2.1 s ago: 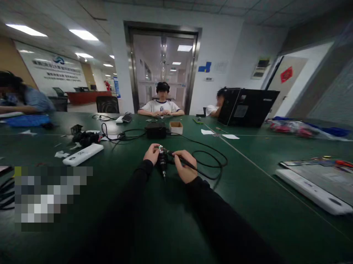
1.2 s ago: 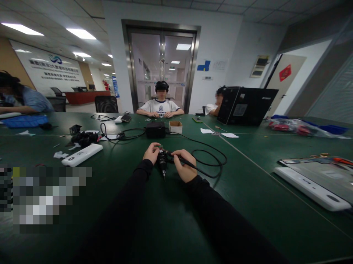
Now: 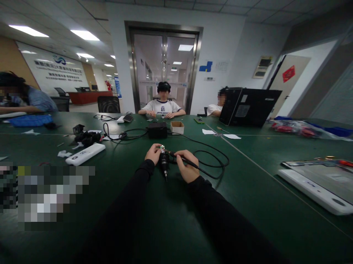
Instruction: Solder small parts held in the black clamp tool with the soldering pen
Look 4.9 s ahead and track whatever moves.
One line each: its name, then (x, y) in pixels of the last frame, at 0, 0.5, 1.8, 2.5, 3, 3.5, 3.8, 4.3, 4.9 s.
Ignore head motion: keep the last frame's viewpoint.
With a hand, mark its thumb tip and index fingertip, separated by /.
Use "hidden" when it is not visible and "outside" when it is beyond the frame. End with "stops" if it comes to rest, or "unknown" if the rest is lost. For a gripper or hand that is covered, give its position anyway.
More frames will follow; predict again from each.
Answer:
black clamp tool with metal tip: (164, 161) (164, 161) (147, 162) (127, 159) (113, 156) (152, 160) (164, 163) stops
left hand: (161, 150)/(162, 147) (161, 150)/(162, 147) (149, 167)/(148, 154) unknown

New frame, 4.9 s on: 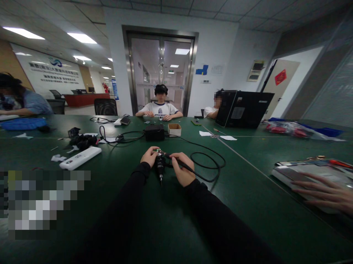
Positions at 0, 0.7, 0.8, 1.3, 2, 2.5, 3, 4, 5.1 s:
left hand: (157, 153)/(159, 149) (158, 153)/(159, 149) (157, 153)/(159, 149) (158, 153)/(159, 150) (157, 153)/(159, 150) (157, 153)/(159, 149) (157, 153)/(158, 149) (157, 153)/(159, 149) (142, 161)/(145, 156)

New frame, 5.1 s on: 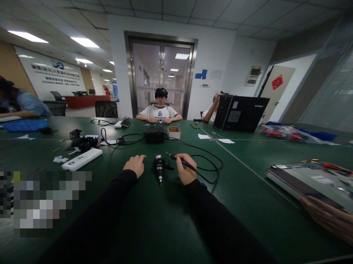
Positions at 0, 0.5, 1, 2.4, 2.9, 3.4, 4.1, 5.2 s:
black clamp tool with metal tip: (159, 168) (159, 168) (159, 168) (103, 162) (102, 160) (133, 162) (159, 168) (161, 168)

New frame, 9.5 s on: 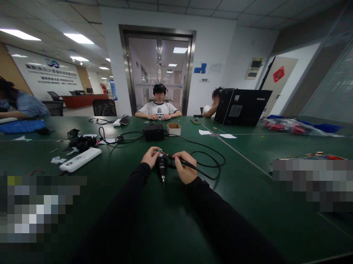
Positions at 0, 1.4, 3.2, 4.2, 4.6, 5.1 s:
black clamp tool with metal tip: (162, 166) (164, 167) (107, 163) (161, 164) stops
left hand: (160, 153)/(159, 150) (169, 170)/(164, 156) (113, 164)/(103, 157) (165, 168)/(159, 155) (169, 166)/(158, 150) (158, 151)/(159, 153)

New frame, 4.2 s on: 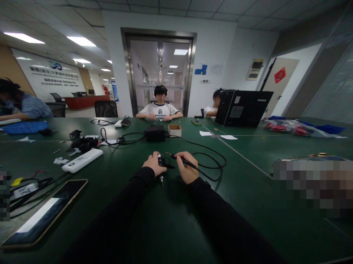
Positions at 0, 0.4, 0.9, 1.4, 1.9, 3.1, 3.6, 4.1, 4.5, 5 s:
left hand: (165, 169)/(159, 156) (169, 167)/(159, 151) (159, 152)/(160, 154) (159, 154)/(158, 149) stops
right hand: (179, 156)/(175, 159) (179, 156)/(175, 158) (178, 157)/(174, 158) (175, 158)/(170, 160) stops

